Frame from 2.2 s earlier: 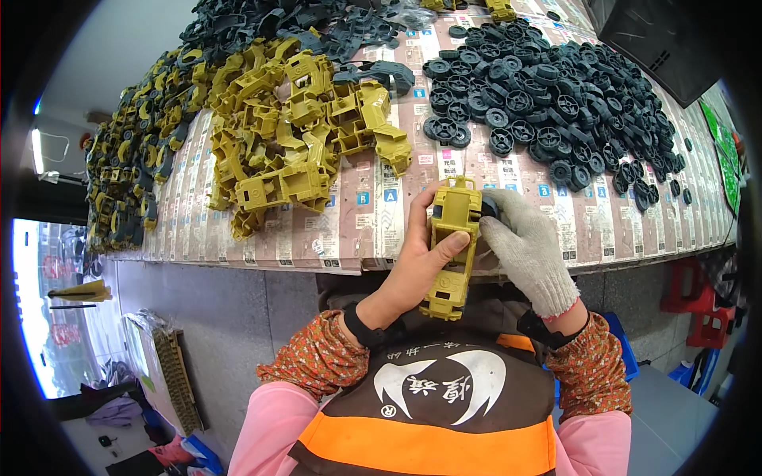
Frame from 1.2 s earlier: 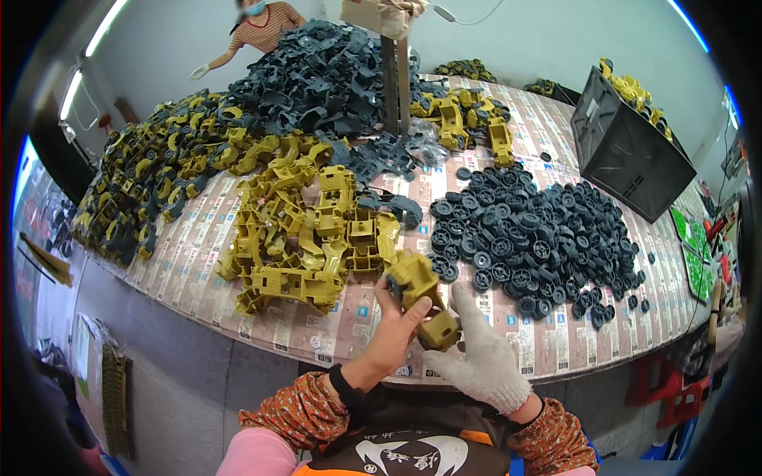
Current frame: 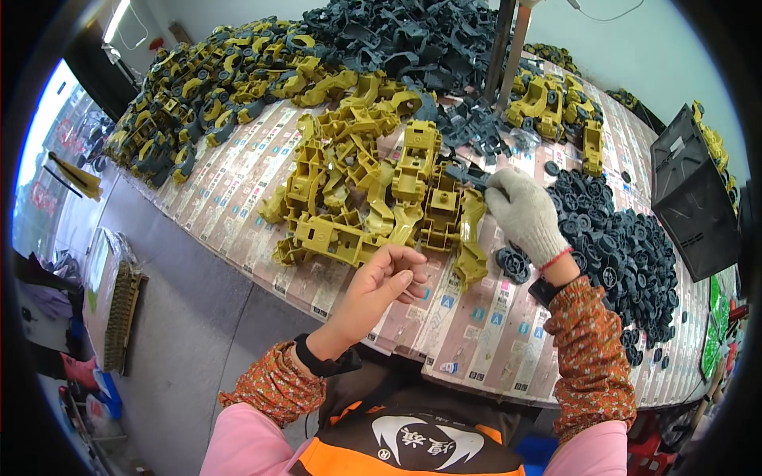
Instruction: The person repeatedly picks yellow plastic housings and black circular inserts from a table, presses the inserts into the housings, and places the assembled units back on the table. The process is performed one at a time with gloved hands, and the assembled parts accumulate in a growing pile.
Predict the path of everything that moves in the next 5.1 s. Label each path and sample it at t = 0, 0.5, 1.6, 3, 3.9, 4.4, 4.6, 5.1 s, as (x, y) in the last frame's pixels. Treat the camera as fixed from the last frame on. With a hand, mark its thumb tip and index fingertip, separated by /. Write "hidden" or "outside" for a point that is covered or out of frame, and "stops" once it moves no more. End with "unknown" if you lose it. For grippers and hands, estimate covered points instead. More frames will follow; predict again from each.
yellow plastic housing: (472, 234) (453, 276) (444, 357) (461, 360) (454, 381) (461, 376) (455, 357) (452, 344)
black wheel insert: hidden hidden (490, 328) hidden (490, 349) (496, 355) (489, 320) (477, 299)
black wheel insert: hidden hidden hidden hidden (551, 294) (551, 294) (550, 289) (511, 339)
left hand: (407, 273)/(418, 259) (451, 282)/(439, 246) (456, 329)/(463, 309) (474, 368)/(465, 317) (474, 368)/(471, 329) (485, 373)/(485, 330) (475, 334)/(473, 309) (464, 317)/(464, 303)
right hand: (491, 194)/(494, 181) (454, 326)/(471, 273) (504, 324)/(490, 309) (496, 362)/(498, 335) (493, 366)/(499, 337) (511, 348)/(505, 339) (557, 291)/(564, 281) (510, 344)/(519, 330)

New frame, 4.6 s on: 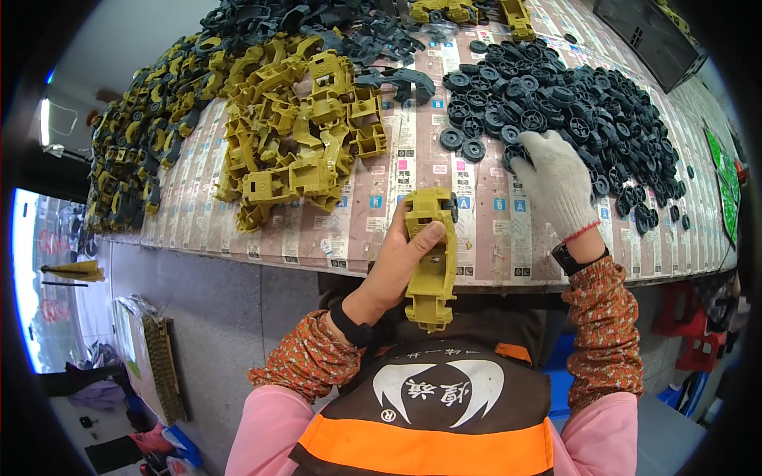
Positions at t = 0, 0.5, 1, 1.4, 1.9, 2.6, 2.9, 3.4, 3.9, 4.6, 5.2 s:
yellow plastic housing: (431, 258) (421, 244) (418, 237) (431, 244) (460, 267) (437, 218) (439, 226) (458, 254) (469, 251) (462, 243) (444, 224)
black wheel insert: (452, 207) (429, 188) (421, 182) (448, 208) hidden hidden hidden hidden hidden hidden hidden
black wheel insert: (514, 157) (480, 218) (459, 261) hidden hidden hidden hidden (441, 216) (453, 226) (450, 206) (428, 199)
black wheel insert: hidden hidden hidden hidden hidden (567, 191) (544, 199) (495, 215) (491, 214) (486, 213) (456, 177)
black wheel insert: hidden hidden hidden hidden hidden hidden hidden hidden hidden (594, 198) (484, 262)
left hand: (439, 224)/(435, 203) (418, 210)/(421, 199) (420, 207)/(412, 192) (451, 236)/(416, 186) (476, 277)/(471, 201) (433, 199)/(454, 188) (437, 208)/(451, 202) (471, 244)/(455, 204) (481, 265)/(457, 197) (475, 234)/(463, 205) (441, 203)/(453, 196)
right hand: (526, 159)/(530, 146) (486, 227)/(492, 208) (465, 277)/(462, 247) (468, 293)/(459, 268) (501, 241)/(500, 203) (573, 209)/(577, 185) (562, 203)/(564, 175) (511, 217)/(494, 195) (495, 254)/(497, 215) (588, 195)/(603, 189) (495, 272)/(484, 248)

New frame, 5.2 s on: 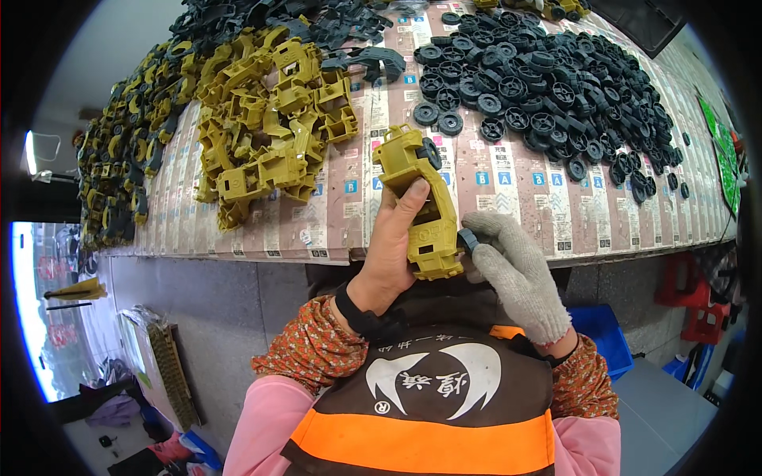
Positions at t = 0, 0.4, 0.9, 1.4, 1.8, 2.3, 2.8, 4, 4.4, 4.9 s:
yellow plastic housing: (423, 203) (420, 205) (435, 203) (451, 185) (433, 0) hidden hidden hidden hidden hidden
yellow plastic housing: (296, 77) (296, 77) (296, 77) (296, 77) (296, 77) (296, 77) (294, 73) (392, 222) (401, 226) (406, 234)
black wheel insert: (402, 179) (384, 175) (400, 172) (422, 158) hidden hidden hidden hidden hidden hidden
black wheel insert: (468, 242) (467, 249) (457, 249) (446, 248) hidden hidden hidden hidden hidden hidden
left hand: (416, 182)/(430, 173) (427, 193)/(416, 172) (454, 204)/(414, 166) (428, 190)/(433, 166) (335, 196)/(345, 173) (238, 199)/(237, 181) (263, 181)/(263, 162) (390, 198)/(398, 186) (396, 200)/(412, 191) (397, 205)/(419, 200)
right hand: (480, 251)/(468, 227) (473, 272)/(473, 225) (478, 267)/(466, 232) (458, 247)/(470, 187) outside/(437, 9) (383, 31)/(382, 19) (291, 95)/(308, 68) (506, 146)/(500, 129) (518, 150)/(509, 135) (516, 179)/(514, 164)

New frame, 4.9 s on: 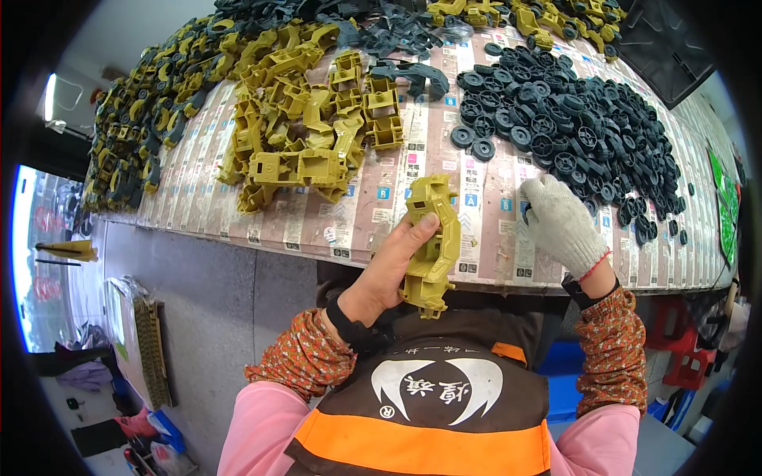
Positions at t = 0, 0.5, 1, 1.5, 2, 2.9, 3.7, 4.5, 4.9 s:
yellow plastic housing: (432, 245) (441, 260) (455, 273) (459, 267) (458, 268) (413, 221) (444, 226) (437, 266) (441, 224)
black wheel insert: (527, 214) (524, 230) (492, 225) (487, 241) (463, 213) (415, 162) hidden hidden hidden
black wheel insert: (463, 137) (463, 137) (463, 137) (463, 137) (463, 137) (463, 137) (463, 137) (446, 182) (474, 229)
left hand: (431, 216)/(447, 215) (448, 233)/(452, 221) (469, 261)/(451, 224) (473, 269)/(444, 218) (465, 283)/(451, 224) (411, 195)/(416, 185) (456, 238)/(428, 184) (442, 214)/(456, 209) (448, 222)/(440, 190)
right hand: (535, 209)/(535, 195) (528, 239)/(531, 223) (495, 236)/(498, 216) (496, 256)/(494, 226) (498, 254)/(493, 240) (465, 248)/(453, 225) (473, 255)/(456, 236) (455, 192)/(444, 162) (480, 242)/(477, 217)

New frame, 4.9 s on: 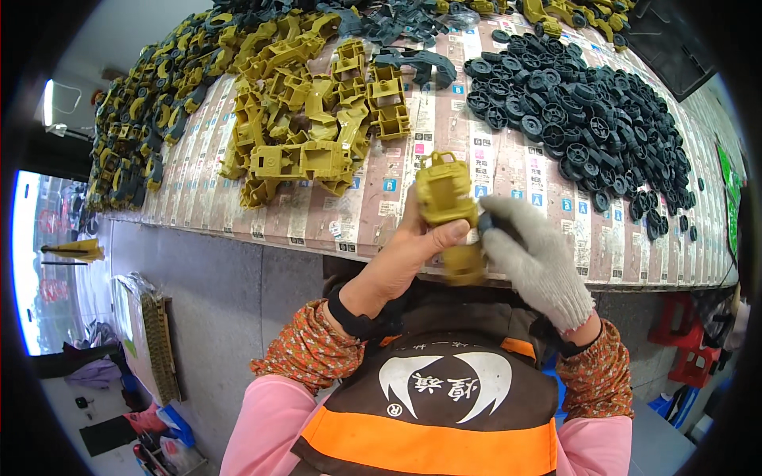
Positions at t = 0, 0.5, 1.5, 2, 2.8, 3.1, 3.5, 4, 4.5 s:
yellow plastic housing: (451, 218) (454, 234) (467, 230) (418, 204) (416, 190) (419, 193) (433, 205) (450, 145) outside
black wheel insert: hidden hidden (450, 202) hidden hidden hidden hidden (414, 121) outside
black wheel insert: (486, 223) (492, 192) (454, 166) (434, 154) (425, 140) (429, 144) hidden hidden hidden
black wheel insert: hidden hidden hidden (495, 104) (471, 226) (469, 229) (481, 128) (480, 17) outside
left hand: (459, 216)/(450, 181) (456, 217)/(452, 190) (471, 246)/(437, 174) (419, 189)/(428, 175) (429, 184)/(415, 162) (433, 190)/(416, 167) (458, 223)/(405, 167) (451, 188)/(409, 135) (348, 197)/(348, 172)
right hand: (491, 236)/(489, 210) (503, 209)/(499, 169) (503, 229)/(492, 193) (506, 123)/(505, 113) (477, 241)/(473, 216) (475, 245)/(473, 219) (470, 281)/(467, 233) (456, 212)/(479, 164) outside

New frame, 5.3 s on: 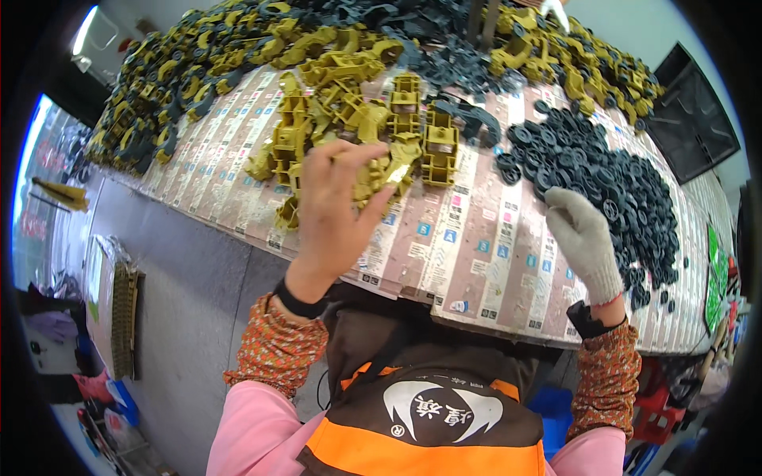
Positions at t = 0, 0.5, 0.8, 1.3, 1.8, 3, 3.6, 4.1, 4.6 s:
yellow plastic housing: (345, 190) (469, 274) (480, 289) (464, 297) (462, 309) (451, 287) (433, 270) (437, 264) (449, 272)
black wheel insert: hidden hidden (534, 170) (526, 260) (510, 277) (479, 242) (445, 218) (446, 211) (473, 236)
black wheel insert: hidden hidden hidden hidden hidden hidden (510, 177) (474, 289) hidden
left hand: (384, 190)/(377, 149) (445, 340)/(479, 345) (459, 288)/(442, 226) (495, 274)/(487, 234) (481, 262)/(486, 241) (471, 255)/(462, 220) (420, 225)/(441, 224) (439, 223)/(440, 214) (468, 262)/(444, 213)
right hand: (553, 215)/(552, 197) (544, 182)/(546, 171) (542, 183)/(540, 164) (531, 266)/(532, 244) (513, 291)/(517, 257) (515, 207)/(509, 201) (506, 182)/(516, 173) (474, 300)/(478, 274) (471, 336)/(467, 297)

